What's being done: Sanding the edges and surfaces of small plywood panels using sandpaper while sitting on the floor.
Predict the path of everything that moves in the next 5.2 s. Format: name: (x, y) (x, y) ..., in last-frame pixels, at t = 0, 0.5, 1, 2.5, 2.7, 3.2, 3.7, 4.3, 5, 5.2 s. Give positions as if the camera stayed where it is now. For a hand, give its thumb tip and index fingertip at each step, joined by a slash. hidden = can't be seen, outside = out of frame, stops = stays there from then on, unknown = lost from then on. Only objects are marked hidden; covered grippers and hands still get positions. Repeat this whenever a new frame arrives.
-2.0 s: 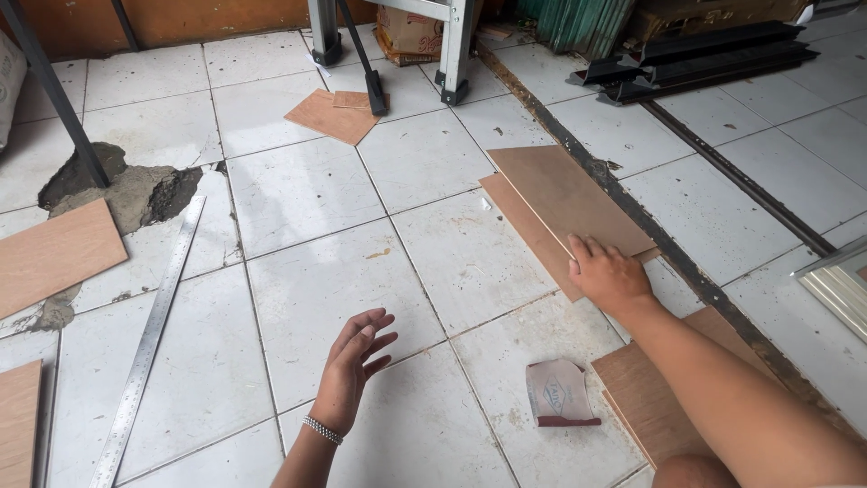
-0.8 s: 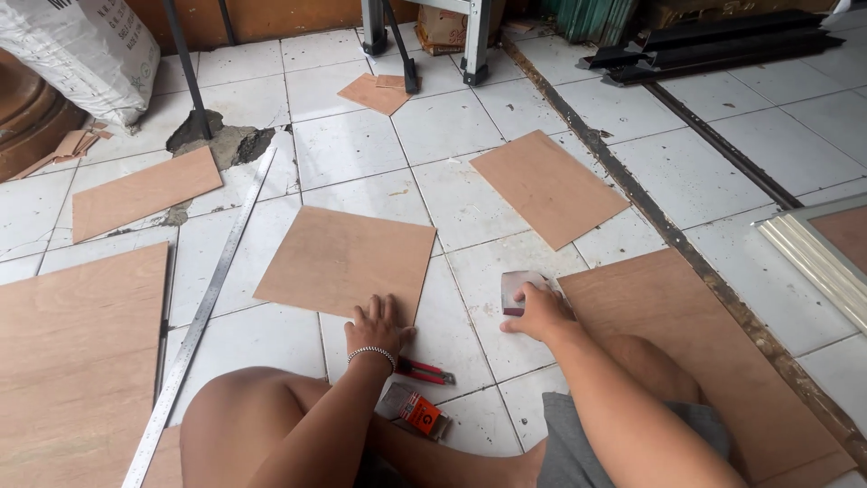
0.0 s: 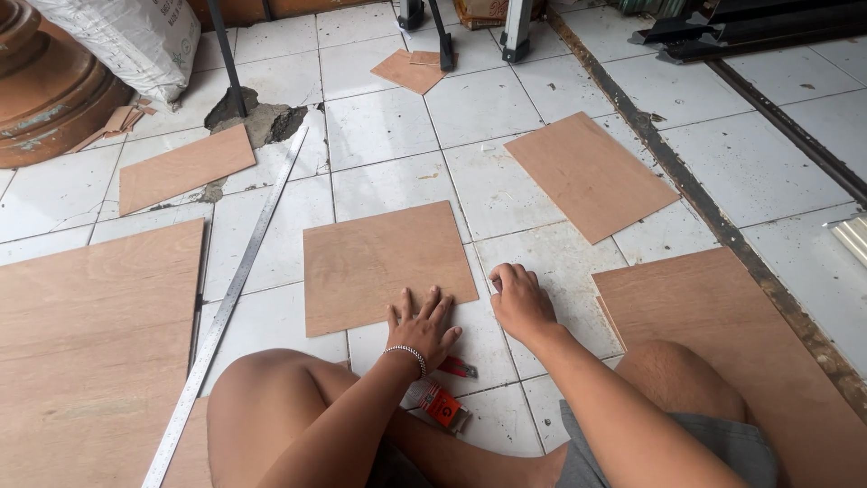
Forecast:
piece of sandpaper: (504, 281) (492, 298) (479, 246) (502, 309) (497, 299) (482, 255) (478, 240) (477, 245) (485, 267) (492, 289)
left hand: (457, 327)/(448, 299) (434, 281)/(423, 254) (432, 279)/(421, 253) (452, 309)/(416, 254) (454, 311)/(417, 254) (452, 315)/(420, 253) (454, 305)/(418, 247) stops
right hand: (502, 297)/(495, 281) (468, 318)/(471, 292) (452, 260)/(461, 236) (479, 330)/(485, 308) (471, 317)/(480, 296) (462, 269)/(466, 253) (460, 253)/(463, 240) (457, 262)/(462, 244) (466, 286)/(470, 271) (472, 313)/(477, 289)

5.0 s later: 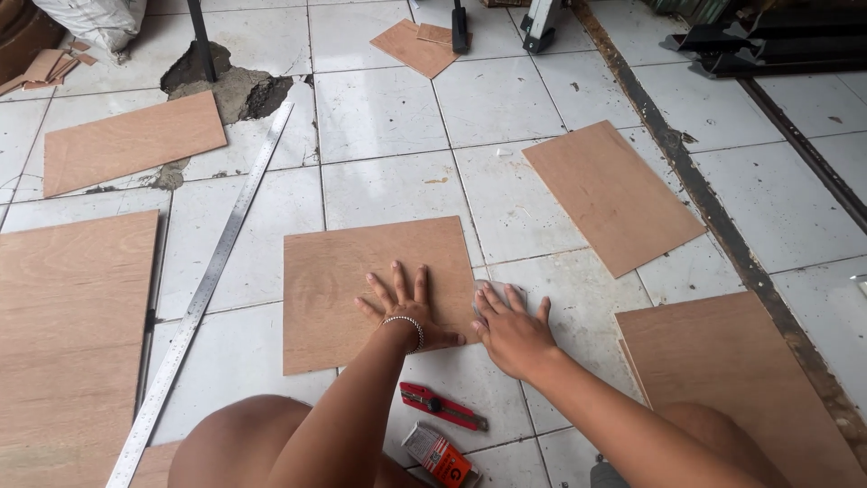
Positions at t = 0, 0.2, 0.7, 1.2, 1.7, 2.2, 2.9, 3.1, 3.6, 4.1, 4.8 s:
piece of sandpaper: (499, 298) (507, 325) (475, 216) (506, 323) (478, 225) (499, 297) (474, 215) (484, 246) (500, 310) (475, 217) (502, 304)
right hand: (478, 321)/(480, 299) (484, 355)/(488, 322) (455, 229)/(458, 212) (484, 350)/(486, 321) (458, 238)/(461, 220) (482, 321)/(479, 296) (455, 227)/(457, 211) (464, 264)/(466, 245) (482, 334)/(482, 309) (459, 230)/(459, 215) (483, 330)/(484, 303)

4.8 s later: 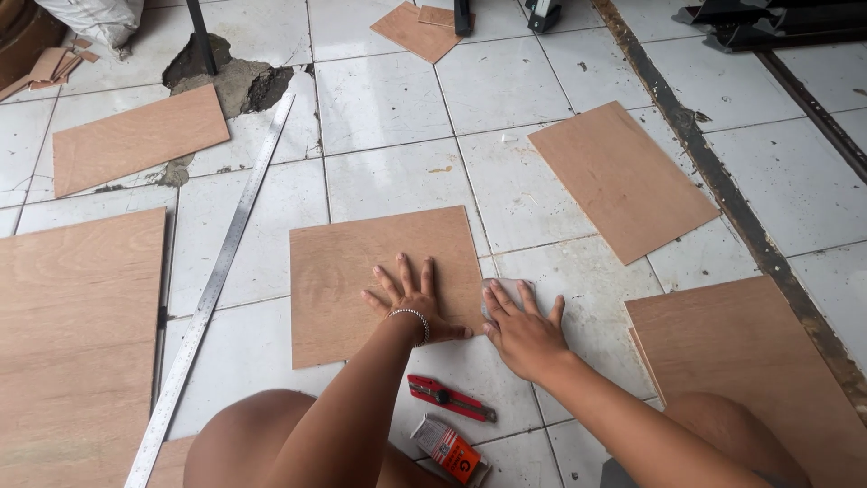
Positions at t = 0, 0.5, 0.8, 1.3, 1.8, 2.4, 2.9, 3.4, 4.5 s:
small rectangular plywood panel: (385, 285) (386, 285) (384, 288) (387, 286) (385, 282) (384, 282) (381, 282) (384, 284) (395, 301)
piece of sandpaper: (507, 297) (478, 222) (506, 317) (485, 254) (478, 244) (475, 234) (490, 276) (487, 272) (546, 305)
left hand: (471, 333)/(426, 258) (470, 331)/(423, 259) (472, 335)/(424, 260) (470, 331)/(425, 259) (466, 329)/(422, 256) (466, 326)/(423, 255) (467, 330)/(421, 254) (467, 330)/(424, 257) (506, 326)/(487, 259)
right hand: (488, 324)/(489, 296) (460, 243)/(461, 219) (487, 345)/(486, 318) (465, 274)/(466, 252) (461, 265)/(461, 245) (459, 253)/(457, 231) (475, 301)/(470, 276) (470, 297)/(469, 272) (526, 324)/(526, 300)

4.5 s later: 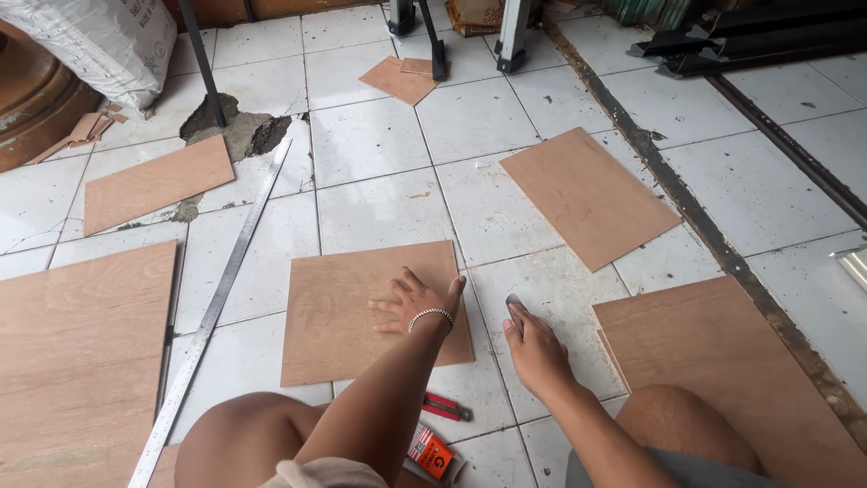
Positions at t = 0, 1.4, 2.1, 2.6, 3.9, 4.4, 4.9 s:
small rectangular plywood panel: (377, 310) (364, 285) (359, 280) (358, 283) (364, 282) (362, 290) (359, 272)
piece of sandpaper: (516, 309) (440, 278) (436, 272) (456, 325) (428, 240) (452, 317) (418, 211)
left hand: (481, 331)/(462, 270) (417, 324)/(403, 282) (425, 337)/(399, 277) (426, 340)/(399, 280) (425, 347)/(404, 275) (425, 359)/(405, 284) (415, 340)/(400, 267)
right hand: (497, 327)/(499, 306) (425, 295)/(421, 280) (419, 293)/(418, 274) (437, 351)/(439, 330) (412, 252)/(414, 237) (432, 341)/(435, 319) (400, 224)/(404, 208)

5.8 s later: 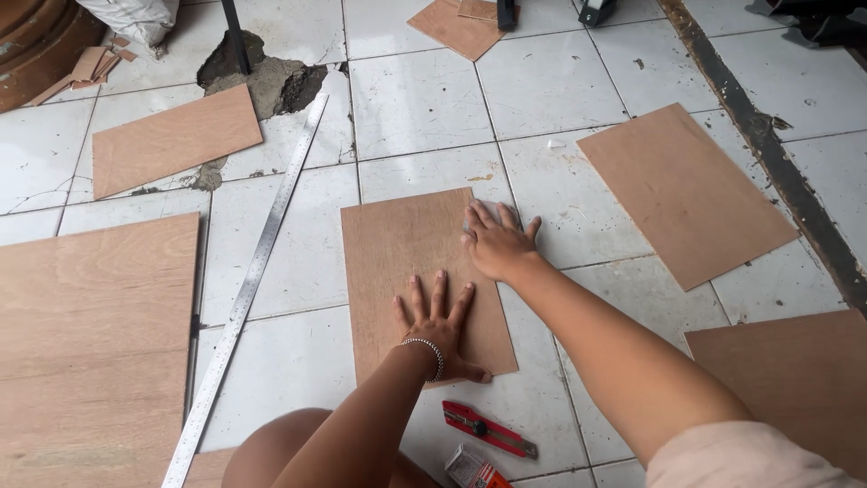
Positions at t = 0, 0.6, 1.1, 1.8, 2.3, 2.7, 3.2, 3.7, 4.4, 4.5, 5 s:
small rectangular plywood panel: (423, 285) (423, 303) (425, 285) (424, 293) (427, 281) (423, 297) (421, 287) (425, 287) stops
piece of sandpaper: (492, 218) (544, 407) (495, 227) (536, 372) (489, 198) (530, 333) (528, 328) (494, 216) (523, 297) (538, 342) (530, 340)
left hand: (489, 380)/(469, 282) (492, 401)/(472, 296) (490, 380)/(470, 281) (490, 392)/(473, 290) (493, 377)/(471, 277) (491, 391)/(468, 288) (492, 383)/(467, 280) stops
right hand: (470, 234)/(471, 213) (522, 448)/(517, 403) (475, 246)/(473, 221) (510, 409)/(507, 369) (469, 211)/(468, 192) (501, 367)/(502, 328) (502, 359)/(503, 327) (478, 276)/(479, 247) (499, 328)/(497, 296) (513, 380)/(509, 343) (506, 376)/(508, 338)

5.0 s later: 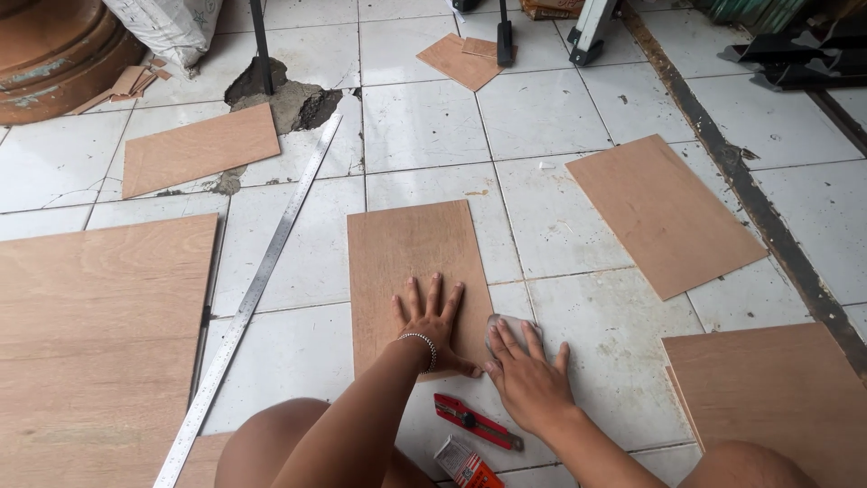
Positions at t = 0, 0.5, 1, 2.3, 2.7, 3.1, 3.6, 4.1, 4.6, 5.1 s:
piece of sandpaper: (513, 333) (479, 205) (524, 376) (513, 324) (482, 216) (530, 381) (538, 343) (537, 361) (504, 273) (544, 375)
right hand: (491, 365)/(494, 333) (463, 217)/(461, 204) (502, 406)/(501, 376) (495, 351)/(493, 324) (469, 238)/(467, 219) (512, 418)/(506, 379) (520, 370)/(517, 346) (515, 388)/(515, 361) (489, 295)/(487, 273) (523, 403)/(521, 375)

